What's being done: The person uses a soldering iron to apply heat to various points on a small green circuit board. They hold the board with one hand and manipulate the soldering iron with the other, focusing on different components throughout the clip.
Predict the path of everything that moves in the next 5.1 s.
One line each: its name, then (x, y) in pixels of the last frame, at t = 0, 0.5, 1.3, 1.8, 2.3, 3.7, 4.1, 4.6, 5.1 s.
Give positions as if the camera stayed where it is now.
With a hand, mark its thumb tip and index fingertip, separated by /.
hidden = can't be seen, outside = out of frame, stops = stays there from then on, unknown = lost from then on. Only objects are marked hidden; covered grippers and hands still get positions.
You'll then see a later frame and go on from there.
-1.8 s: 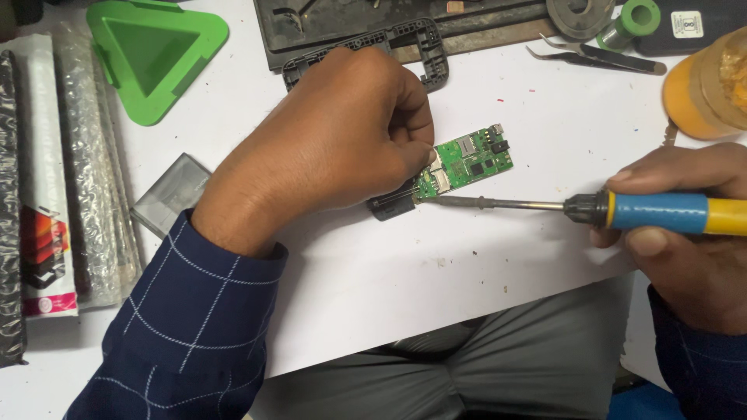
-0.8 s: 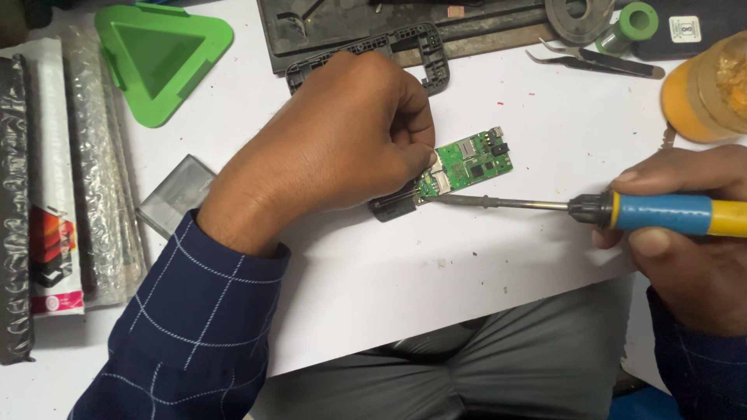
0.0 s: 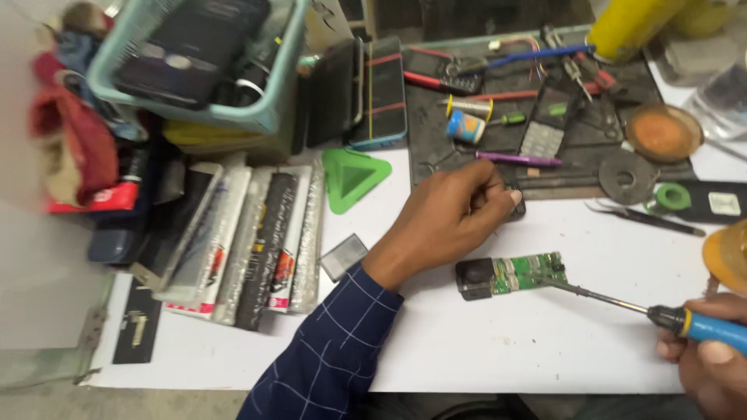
blue and yellow soldering iron: (705, 329) (701, 315) (686, 318) (702, 316) (700, 315) (697, 318) (701, 317) outside outside
left hand: (514, 197)/(489, 208) (470, 129)/(446, 145) (231, 86)/outside (203, 84)/outside (181, 104)/outside (429, 184)/(437, 131) (526, 184)/(545, 149) (505, 197)/(505, 172) (547, 278)/(542, 231)
right hand: (703, 343)/(694, 321) (704, 320)/(708, 301) (679, 315)/(674, 297) (702, 319)/(701, 302) (700, 316)/(696, 299) (694, 320)/(690, 299) (702, 312)/(691, 290) outside outside

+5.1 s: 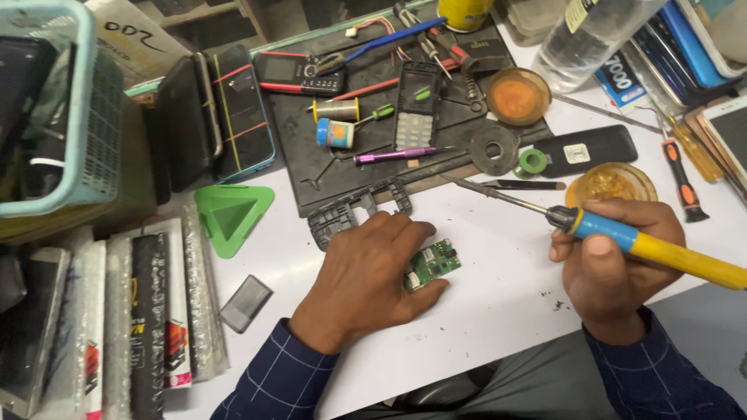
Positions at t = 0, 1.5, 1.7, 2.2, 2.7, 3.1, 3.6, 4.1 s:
blue and yellow soldering iron: (598, 229) (587, 313) (588, 312) (591, 316) (573, 322) (566, 319) (558, 325) (556, 331)
left hand: (438, 284)/(425, 240) (397, 268)/(417, 224) (395, 262)/(414, 217) (411, 274)/(411, 222) (427, 281)/(410, 226) (421, 281)/(415, 231) (420, 280)/(410, 243) (421, 281)/(411, 242)
right hand: (600, 234)/(601, 209) (580, 315)/(584, 284) (581, 314)/(585, 283) (584, 317)/(590, 288) (570, 323)/(573, 293) (562, 320)/(564, 291) (559, 327)/(558, 298) (553, 332)/(555, 304)

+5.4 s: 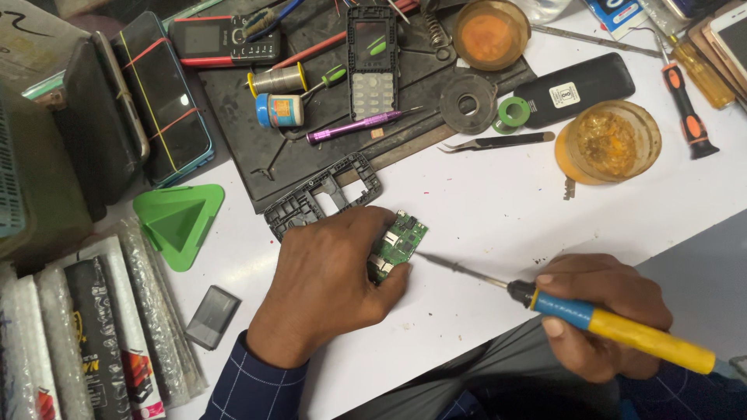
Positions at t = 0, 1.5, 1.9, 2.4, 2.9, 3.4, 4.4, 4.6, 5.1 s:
blue and yellow soldering iron: (556, 307) (555, 294) (556, 293) (583, 288) (571, 303) (565, 304) (564, 303) (564, 303) (593, 292)
left hand: (401, 269)/(387, 225) (402, 268)/(388, 226) (402, 269)/(388, 227) (393, 271)/(398, 236) (395, 283)/(403, 248) stops
right hand: (551, 308)/(557, 280) (549, 293)/(553, 266) (551, 293)/(554, 264) (577, 292)/(580, 259) (565, 309)/(564, 276) (562, 307)/(560, 276) (561, 307)/(556, 274) (561, 307)/(557, 275) (586, 298)/(585, 265)

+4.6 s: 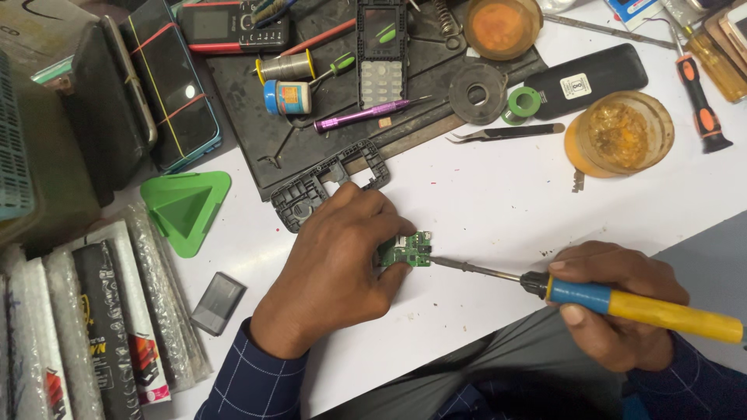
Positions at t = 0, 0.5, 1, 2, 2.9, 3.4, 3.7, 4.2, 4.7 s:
blue and yellow soldering iron: (571, 293) (601, 282) (696, 244) (733, 286) (602, 286) (604, 281) (602, 284) (590, 286) (572, 276)
green phone circuit board: (390, 252) (390, 253) (383, 242) (389, 261) (389, 242) (391, 242) (389, 232) (403, 248) (400, 246)
left hand: (401, 270)/(407, 237) (401, 271)/(407, 236) (399, 253)/(387, 222) (400, 273)/(396, 236) (402, 249)/(393, 221) (404, 251)/(395, 218) (413, 230)/(384, 192) (394, 228)/(379, 208) (392, 226)/(379, 224)
right hand: (568, 297)/(564, 264) (594, 288)/(593, 255) (719, 254)/(664, 248) outside/(707, 278) (587, 286)/(591, 247) (586, 280)/(594, 246) (588, 285)/(593, 249) (580, 288)/(584, 249) (565, 275)/(566, 242)

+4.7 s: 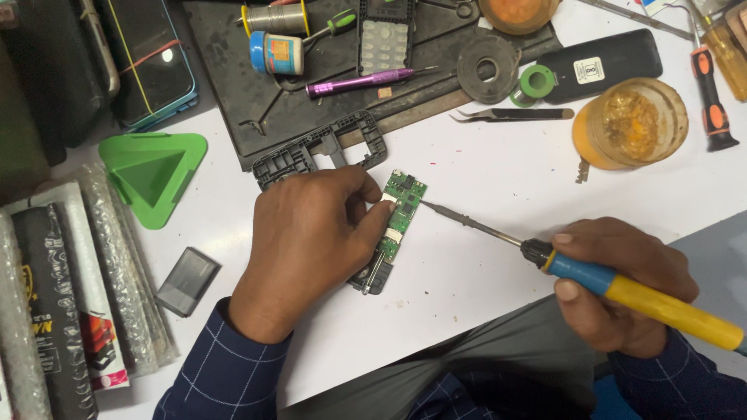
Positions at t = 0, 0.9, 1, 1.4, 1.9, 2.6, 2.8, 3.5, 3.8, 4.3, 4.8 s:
blue and yellow soldering iron: (572, 271) (568, 277) (568, 274) (565, 278) (566, 278) (568, 262) (562, 260) (589, 276) (582, 279) (580, 277) (573, 275)
green phone circuit board: (392, 230) (392, 231) (392, 231) (392, 231) (393, 231) (393, 232) (392, 231) (382, 221) stops
left hand: (385, 207)/(371, 204) (386, 208)/(370, 205) (386, 207)/(370, 206) (385, 209)/(371, 205) (385, 209)/(371, 205) (385, 209)/(371, 203) (384, 209)/(370, 205) (403, 232)/(389, 196) stops
right hand: (564, 270)/(569, 235) (562, 279)/(562, 243) (563, 275)/(563, 239) (560, 277)/(561, 242) (559, 277)/(561, 244) (560, 260)/(565, 227) (556, 258)/(560, 225) (573, 274)/(584, 238) (576, 280)/(581, 243) (572, 276)/(576, 238) (566, 274)/(573, 237)

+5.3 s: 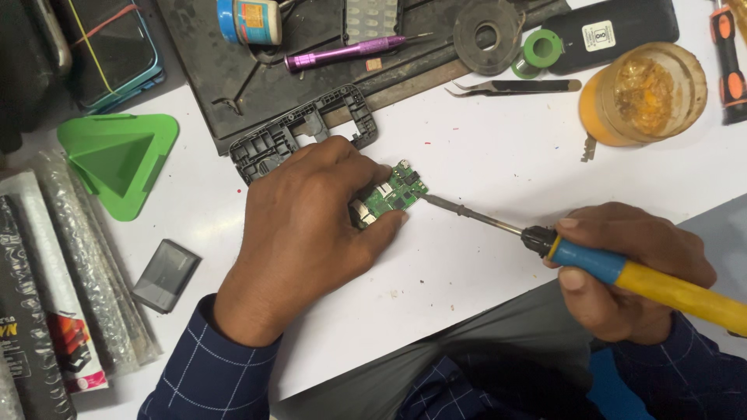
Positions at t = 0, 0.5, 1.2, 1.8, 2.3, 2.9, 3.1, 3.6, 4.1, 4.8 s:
blue and yellow soldering iron: (578, 259) (578, 258) (573, 258) (593, 261) (588, 262) (595, 259) (591, 263) (587, 272) (621, 256) (625, 249)
green phone circuit board: (371, 205) (372, 204) (371, 205) (372, 205) (373, 206) (388, 229) (389, 229) (390, 229) (395, 220) (421, 220)
left hand: (396, 219)/(379, 183) (396, 220)/(379, 183) (396, 220)/(379, 183) (396, 220)/(379, 183) (396, 218)/(379, 182) (388, 200)/(378, 164) (388, 201)/(379, 171) (388, 200)/(381, 172) (378, 192)/(382, 126) (385, 233)/(381, 162)
right hand: (570, 258)/(578, 219) (566, 257)/(576, 217) (562, 254)/(572, 219) (577, 261)/(584, 219) (579, 261)/(587, 222) (582, 259)/(589, 216) (581, 262)/(589, 223) (577, 269)/(585, 235) (603, 256)/(620, 210) (609, 247)/(613, 205)

